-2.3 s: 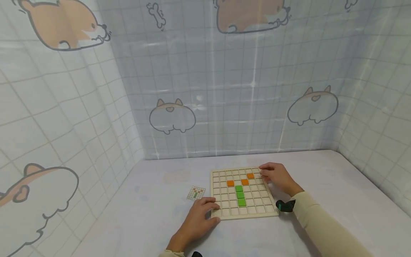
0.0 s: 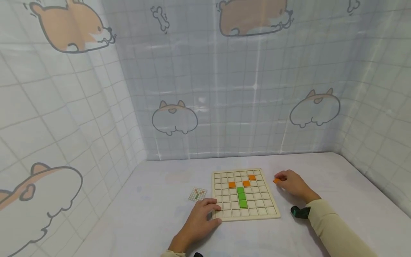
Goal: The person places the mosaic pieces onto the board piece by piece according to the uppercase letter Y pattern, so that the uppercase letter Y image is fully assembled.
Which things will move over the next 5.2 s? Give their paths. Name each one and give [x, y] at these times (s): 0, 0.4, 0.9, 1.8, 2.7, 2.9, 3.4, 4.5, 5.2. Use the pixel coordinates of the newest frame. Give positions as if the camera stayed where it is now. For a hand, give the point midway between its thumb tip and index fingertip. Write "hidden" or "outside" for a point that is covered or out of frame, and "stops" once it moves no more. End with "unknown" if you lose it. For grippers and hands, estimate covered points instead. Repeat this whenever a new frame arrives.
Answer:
orange square mosaic tile: [277, 181] [278, 180] [276, 176] [262, 173] [237, 176] [233, 175] [229, 175] [225, 179] [224, 180]
right hand: [272, 183] [273, 181] [272, 174] [256, 172] [230, 177] [227, 177] [224, 174] [219, 179] [218, 181]

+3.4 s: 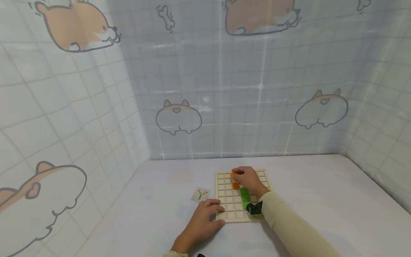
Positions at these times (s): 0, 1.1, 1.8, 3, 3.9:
right hand: [228, 174] [223, 180] [222, 182] [268, 177] [286, 187]

